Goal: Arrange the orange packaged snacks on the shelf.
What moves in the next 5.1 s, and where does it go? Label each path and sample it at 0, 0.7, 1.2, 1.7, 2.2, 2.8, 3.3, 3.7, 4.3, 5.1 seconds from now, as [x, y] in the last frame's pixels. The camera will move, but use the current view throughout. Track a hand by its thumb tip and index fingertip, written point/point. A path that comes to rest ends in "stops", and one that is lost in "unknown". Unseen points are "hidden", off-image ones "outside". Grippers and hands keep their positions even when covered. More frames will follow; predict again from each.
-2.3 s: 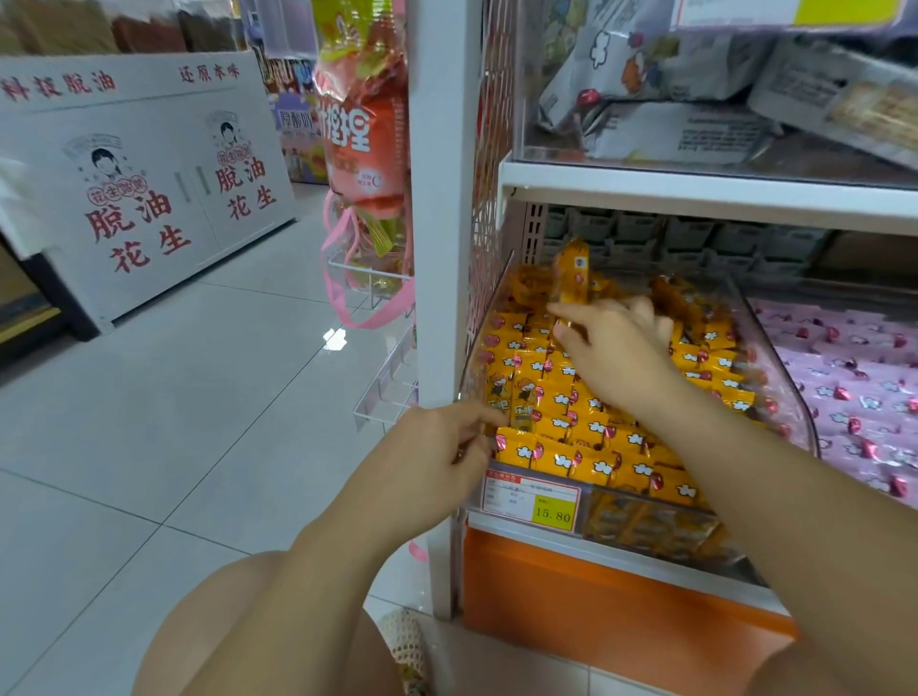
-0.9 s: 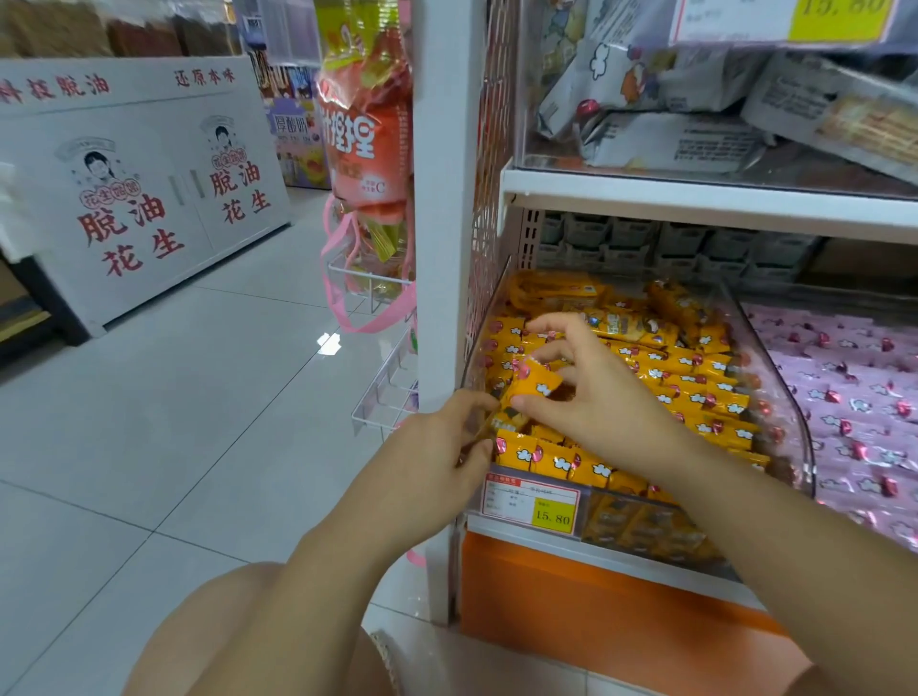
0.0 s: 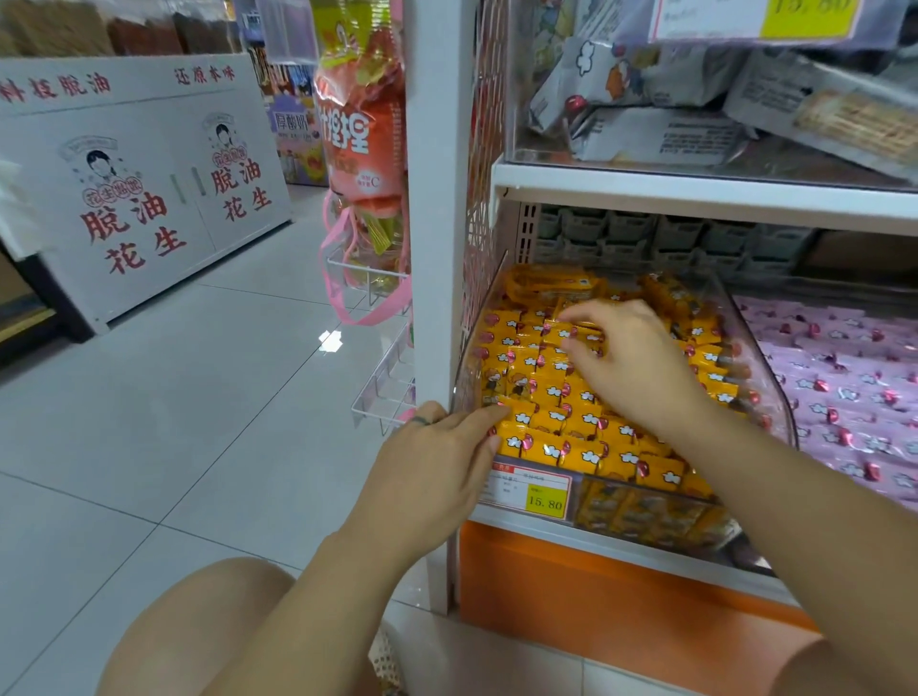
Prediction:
orange snack packet: [588, 332] [570, 312] [516, 397] [519, 398] [519, 398] hidden hidden hidden hidden hidden
orange snack packet: [670, 300] [670, 300] [670, 300] [668, 294] [664, 298] [517, 321] [536, 284] [533, 278] [544, 302] [544, 335]
orange snack packet: [551, 284] [551, 284] [551, 284] [551, 284] [551, 284] [551, 284] [551, 284] [560, 255] [607, 270] [732, 318]
left hand: [503, 427]/[514, 389] [502, 418]/[510, 359] [502, 418]/[508, 361] [505, 416]/[510, 357] [500, 444]/[504, 401] [541, 344]/[528, 317] [552, 291]/[544, 280] [554, 306]/[547, 280] [556, 348]/[558, 320] [537, 380]/[544, 316]
right hand: [559, 335]/[553, 302] [554, 316]/[569, 268] [511, 377]/[493, 375] [628, 336]/[637, 302] [645, 327]/[658, 329] [534, 391]/[549, 375] [597, 297]/[600, 254] [552, 302]/[563, 250] [582, 333]/[622, 301] [687, 313]/[674, 313]

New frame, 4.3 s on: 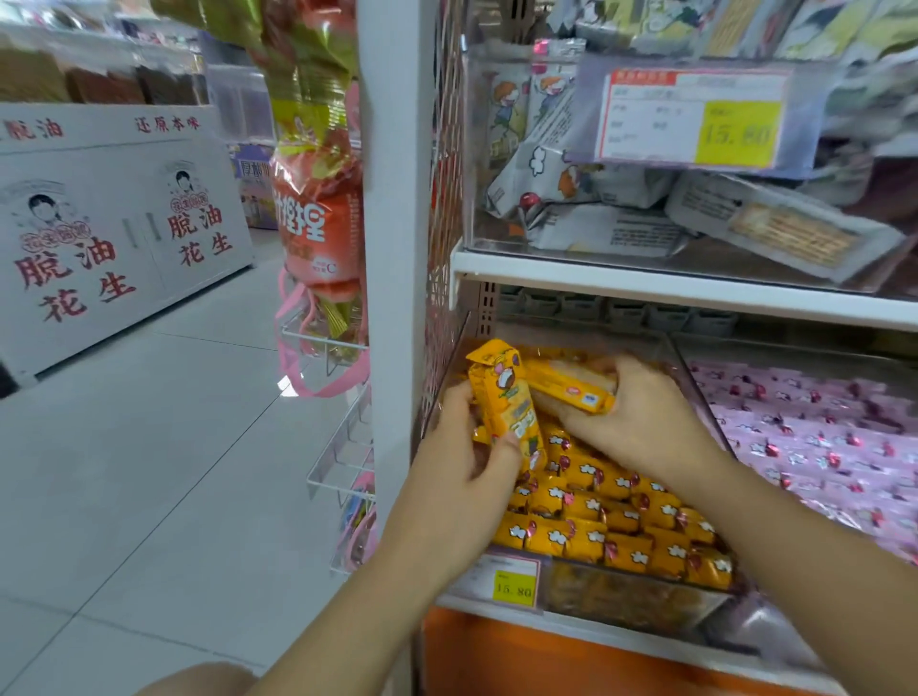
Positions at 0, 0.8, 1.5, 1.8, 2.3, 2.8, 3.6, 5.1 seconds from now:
orange snack packet: [506, 403] [498, 443] [480, 437] [468, 431] [538, 443] [541, 430] hidden [569, 422]
orange snack packet: [568, 383] [679, 476] [590, 510] [667, 510] hidden [657, 488] [440, 469] hidden
left hand: [520, 432]/[522, 400] [502, 468]/[507, 403] [492, 462]/[467, 379] [480, 462]/[452, 377] [538, 433]/[497, 381] [487, 433]/[486, 391] [446, 513]/[484, 480] [408, 491]/[425, 512]
right hand: [546, 405]/[584, 369] [646, 391]/[634, 388] [543, 482]/[555, 430] [593, 428]/[618, 392] [639, 411]/[623, 382] [618, 432]/[605, 384] [483, 430]/[476, 376] [544, 425]/[554, 372]

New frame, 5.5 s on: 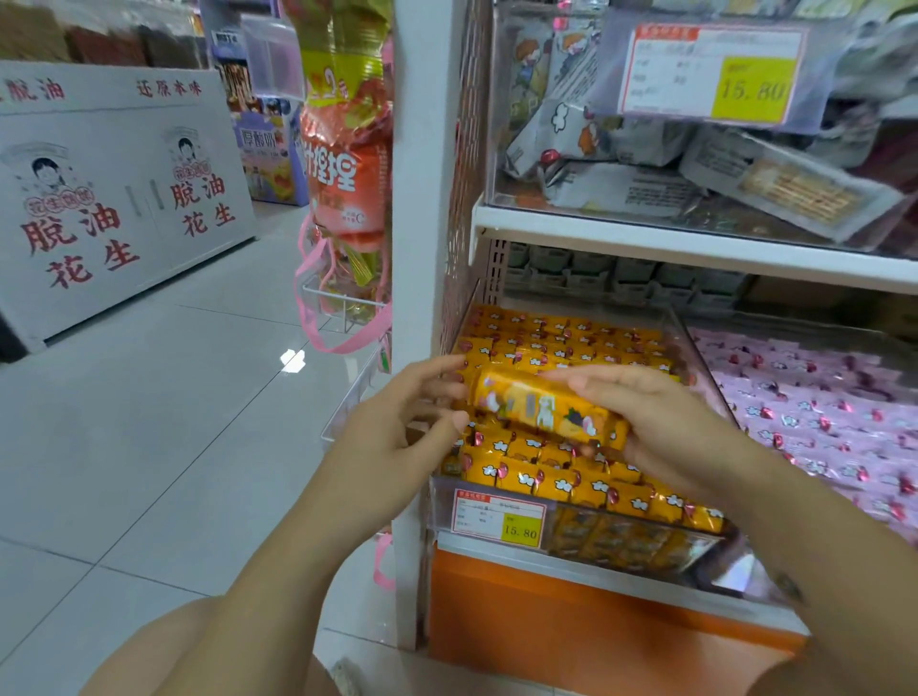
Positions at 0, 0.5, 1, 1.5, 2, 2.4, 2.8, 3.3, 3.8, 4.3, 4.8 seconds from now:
orange snack packet: [545, 406] [503, 380] [460, 422] [453, 451] [454, 457] [454, 465] hidden hidden hidden hidden hidden
left hand: [466, 410]/[475, 357] [466, 396]/[460, 366] [421, 453]/[425, 462] [418, 464]/[429, 475] [418, 462]/[428, 474] [432, 444]/[438, 446] [505, 450]/[500, 434] [520, 458]/[504, 403] [528, 430]/[515, 383] [539, 435]/[525, 385] [557, 450]/[549, 397]
right hand: [563, 383]/[535, 381] [548, 384]/[543, 344] [452, 406]/[444, 371] [440, 453]/[439, 434] [435, 459]/[432, 450] [508, 487]/[479, 429] [597, 487]/[580, 426] [591, 467]/[563, 427] [571, 454]/[558, 404] [582, 460]/[574, 397] [582, 467]/[578, 414]

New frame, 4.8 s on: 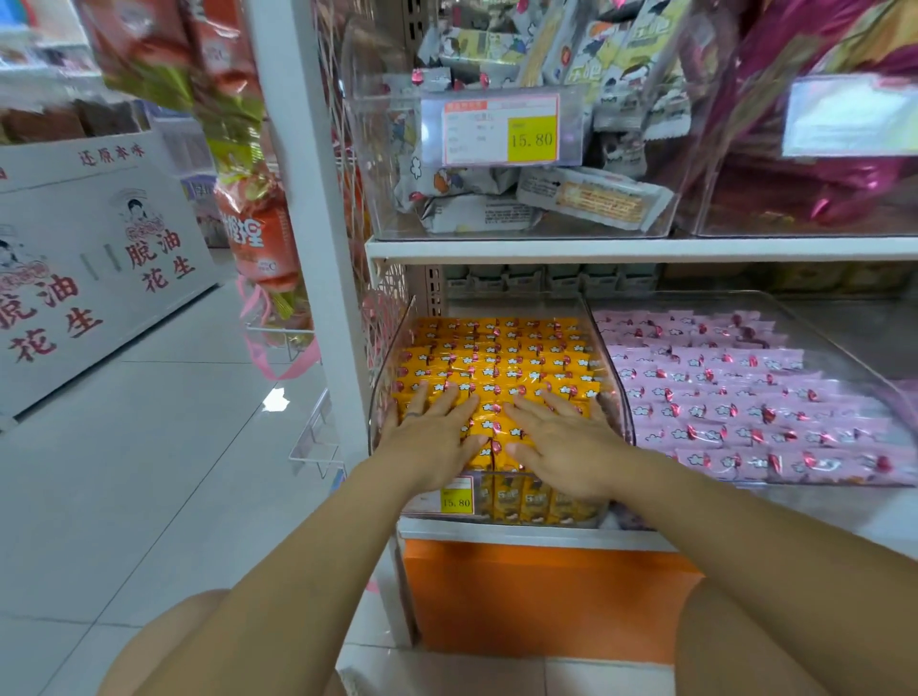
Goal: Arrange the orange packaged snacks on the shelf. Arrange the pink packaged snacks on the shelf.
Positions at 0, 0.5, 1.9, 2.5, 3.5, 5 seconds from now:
left hand: [485, 431]/[478, 389] [528, 300]/[531, 284] outside outside outside outside
right hand: [504, 442]/[502, 399] [564, 331]/[536, 311] [872, 87]/outside outside outside outside

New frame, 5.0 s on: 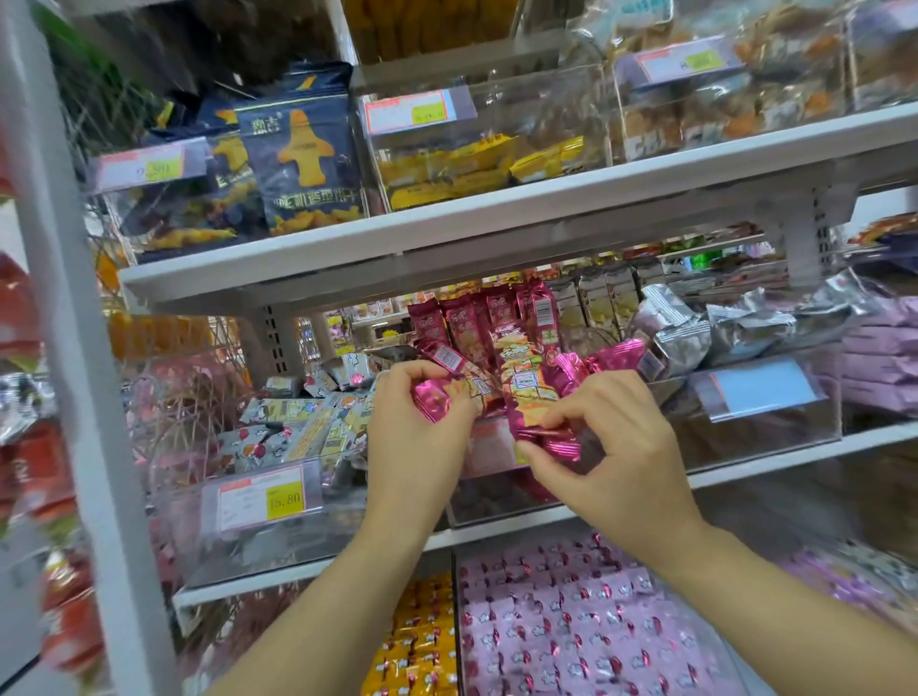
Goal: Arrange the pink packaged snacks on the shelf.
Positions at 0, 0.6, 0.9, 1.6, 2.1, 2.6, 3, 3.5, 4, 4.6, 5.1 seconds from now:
long pink snack packet: [452, 396] [461, 425] [454, 427] [438, 396] [431, 280] [432, 291] [488, 311] [488, 307] [480, 307] [478, 307] [473, 305]
long pink snack packet: [528, 390] [516, 408] [513, 412] [502, 409] [515, 285] [513, 296] [537, 309] [537, 318] [531, 327] [534, 338] [531, 337]
long pink snack packet: [446, 359] [446, 359] [446, 359] [446, 359] [446, 359] [446, 359] [446, 359] [446, 359] [446, 359] [475, 372] [459, 344]
left hand: [468, 385]/[454, 369] [478, 460]/[457, 401] [474, 466]/[452, 403] [472, 398]/[460, 365] [473, 303]/[461, 233] [479, 311]/[461, 273] [491, 315]/[492, 283] [507, 294]/[489, 281] [500, 296]/[475, 284] [435, 354]/[439, 349] [462, 330]/[450, 325]
right hand: [527, 427]/[547, 417] [485, 448]/[491, 402] [494, 418]/[507, 381] [483, 387]/[474, 386] [498, 233]/[519, 190] [520, 289]/[513, 237] [540, 291]/[533, 252] [527, 296]/[542, 274] [496, 317]/[500, 254] [488, 304]/[494, 266] [490, 299]/[503, 258]

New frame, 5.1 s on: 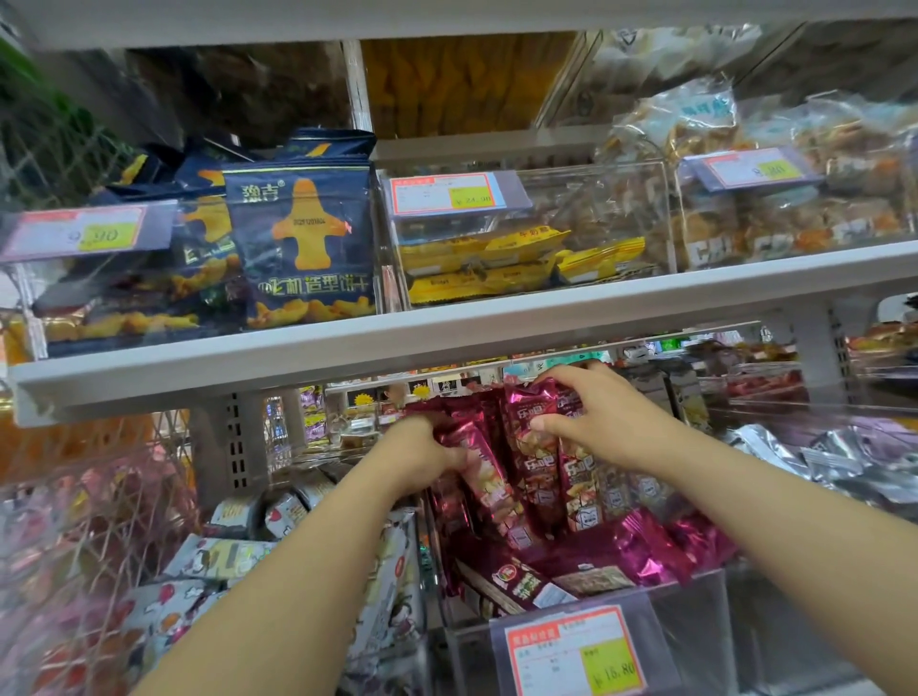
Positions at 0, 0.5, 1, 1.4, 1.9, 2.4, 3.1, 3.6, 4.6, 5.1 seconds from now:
long pink snack packet: [536, 459] [520, 477] stops
long pink snack packet: [577, 471] [564, 464] [559, 455] [544, 456] [524, 459] [525, 463] [524, 463] [542, 463] [573, 459] [586, 441]
long pink snack packet: [491, 485] [476, 464] [493, 483] [491, 494] stops
long pink snack packet: hidden hidden hidden [579, 473] [570, 453] [579, 462] [573, 459] [578, 478] hidden hidden
left hand: [479, 447]/[462, 436] [463, 422]/[453, 400] [503, 471]/[496, 423] [482, 439]/[492, 430] [517, 421]/[493, 432] [515, 419]/[494, 434] [516, 424]/[492, 426] [532, 418]/[516, 425] [540, 472]/[546, 431] [576, 525]/[607, 490]
right hand: [524, 417]/[534, 363] [520, 411]/[533, 387] [535, 417]/[539, 369] [518, 409]/[516, 357] [575, 412]/[544, 364] [557, 410]/[576, 404] [591, 396]/[566, 380] [529, 427]/[526, 391] [567, 421]/[555, 381] [605, 439]/[580, 392]

